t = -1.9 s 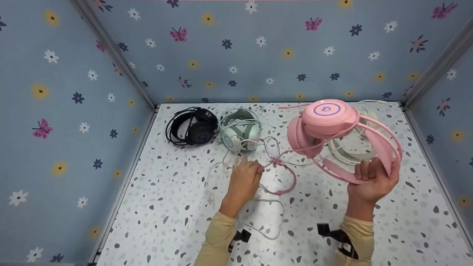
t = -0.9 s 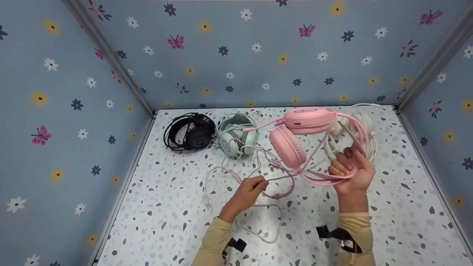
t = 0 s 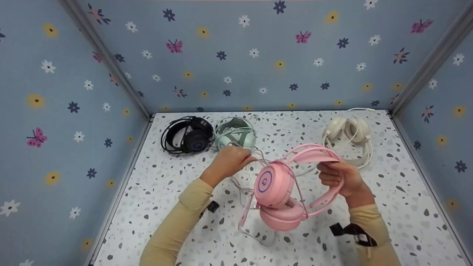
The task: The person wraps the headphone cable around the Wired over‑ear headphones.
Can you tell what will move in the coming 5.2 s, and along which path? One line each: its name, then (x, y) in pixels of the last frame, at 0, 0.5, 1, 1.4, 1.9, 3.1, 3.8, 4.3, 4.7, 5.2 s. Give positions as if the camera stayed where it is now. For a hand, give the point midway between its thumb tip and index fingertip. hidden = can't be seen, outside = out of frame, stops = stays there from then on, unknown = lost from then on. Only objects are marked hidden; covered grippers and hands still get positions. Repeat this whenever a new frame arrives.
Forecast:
pink wired over-ear headphones: (290, 188) (287, 173) (303, 146) (303, 141) (303, 142) (289, 185) (290, 169) (292, 151) stops
left hand: (245, 158) (254, 149) (270, 165) (281, 185) (277, 194) (246, 146) (261, 155) (271, 178) (277, 196) (281, 202)
right hand: (323, 163) (312, 155) (332, 144) (339, 144) (340, 140) (319, 156) (316, 150) (323, 146) (329, 148) (332, 153)

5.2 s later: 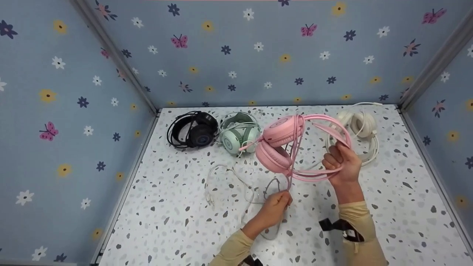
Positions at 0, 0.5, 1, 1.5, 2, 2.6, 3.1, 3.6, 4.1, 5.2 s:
pink wired over-ear headphones: (296, 146) (303, 158) (299, 189) (293, 175) (294, 158) (291, 151) (288, 150) (284, 165) (280, 172) (284, 167)
left hand: (284, 196) (271, 179) (255, 164) (257, 148) (274, 162) (286, 187) (285, 195) (265, 176) unknown
right hand: (335, 148) (341, 146) (334, 161) (317, 157) (322, 149) (322, 146) (326, 150) (322, 156) (315, 161) (312, 181)

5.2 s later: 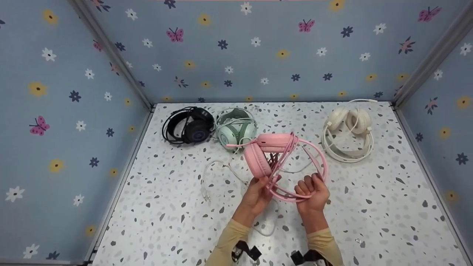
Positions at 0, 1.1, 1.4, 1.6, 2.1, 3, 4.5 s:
pink wired over-ear headphones: (281, 163) (282, 151) (284, 133) (285, 127) (286, 125) (283, 132) (279, 129)
left hand: (264, 169) (264, 154) (267, 134) (268, 127) (270, 122) (269, 133) (275, 216)
right hand: (309, 177) (291, 171) (299, 176) (297, 178) (289, 186) (286, 189) (330, 162)

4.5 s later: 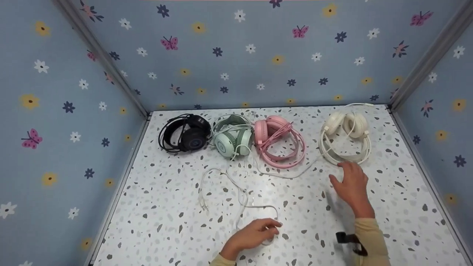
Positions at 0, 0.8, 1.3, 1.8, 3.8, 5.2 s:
white wired over-ear headphones: (345, 137) (345, 141) (345, 145) (344, 148) (309, 155) (298, 144)
left hand: (274, 224) (277, 232) (277, 232) (273, 230) (272, 157) (282, 172)
right hand: (328, 167) (333, 159) (332, 167) (330, 169) (346, 140) (323, 148)

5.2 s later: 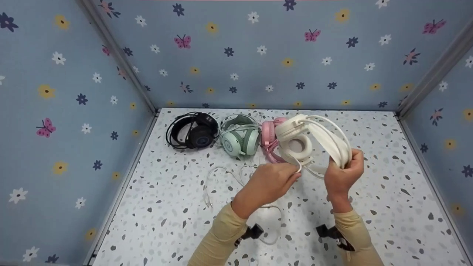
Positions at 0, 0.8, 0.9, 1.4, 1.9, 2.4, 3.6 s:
white wired over-ear headphones: (309, 144) (288, 175) (289, 176) (295, 167) (301, 146) (303, 144) (294, 176)
left hand: (291, 172) (268, 139) (268, 140) (273, 154) (277, 171) (285, 184) (259, 183)
right hand: (332, 150) (317, 164) (318, 164) (334, 157) (337, 148) (334, 144) (316, 165)

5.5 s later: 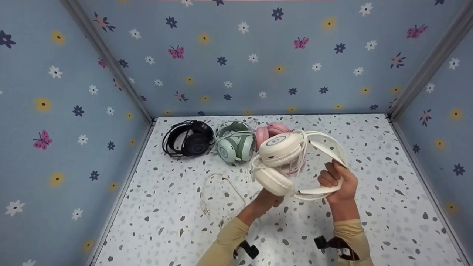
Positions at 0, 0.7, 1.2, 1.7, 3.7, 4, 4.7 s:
white wired over-ear headphones: (293, 163) (301, 156) (302, 164) (301, 171) (296, 175) (295, 169) (302, 164)
left hand: (281, 188) (290, 215) (275, 211) (260, 184) unknown

